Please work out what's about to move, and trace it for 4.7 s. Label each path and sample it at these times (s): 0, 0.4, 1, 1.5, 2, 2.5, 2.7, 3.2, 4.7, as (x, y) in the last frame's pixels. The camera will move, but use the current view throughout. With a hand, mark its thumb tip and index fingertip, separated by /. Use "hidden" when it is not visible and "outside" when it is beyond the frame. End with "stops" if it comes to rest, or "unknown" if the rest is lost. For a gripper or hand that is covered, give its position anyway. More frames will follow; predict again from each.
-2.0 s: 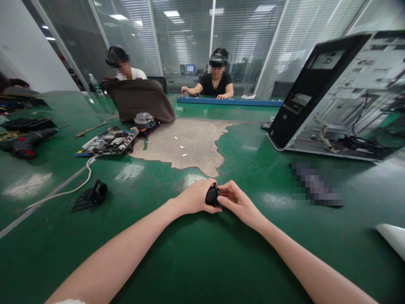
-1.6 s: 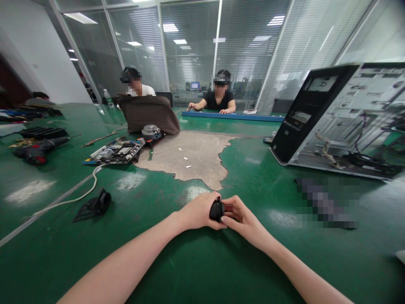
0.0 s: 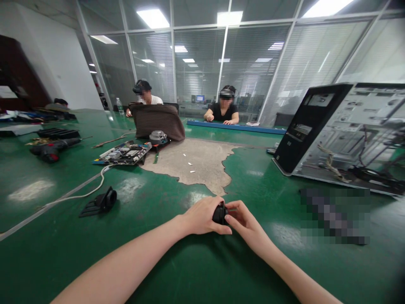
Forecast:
right hand: (227, 216)/(226, 211) (226, 217)/(226, 212) (227, 220)/(228, 214) (227, 227)/(229, 217) stops

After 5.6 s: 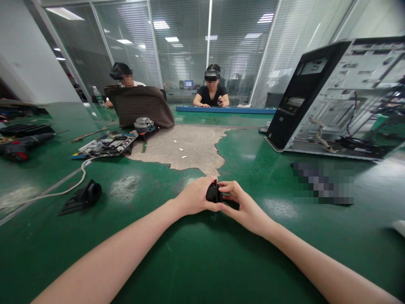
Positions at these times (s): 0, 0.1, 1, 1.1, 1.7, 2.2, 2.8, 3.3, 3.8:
right hand: (220, 206)/(220, 195) (221, 204)/(220, 194) (221, 203)/(218, 188) (221, 203)/(217, 187) (221, 204)/(218, 188) stops

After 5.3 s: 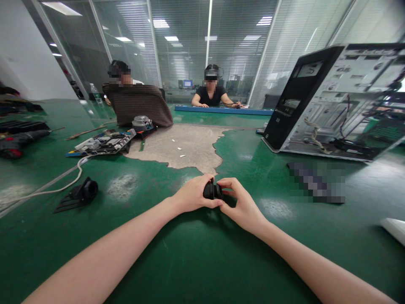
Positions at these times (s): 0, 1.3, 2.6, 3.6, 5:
left hand: (222, 203)/(216, 185) (222, 210)/(219, 186) stops
right hand: (221, 201)/(218, 187) (218, 192)/(216, 191) stops

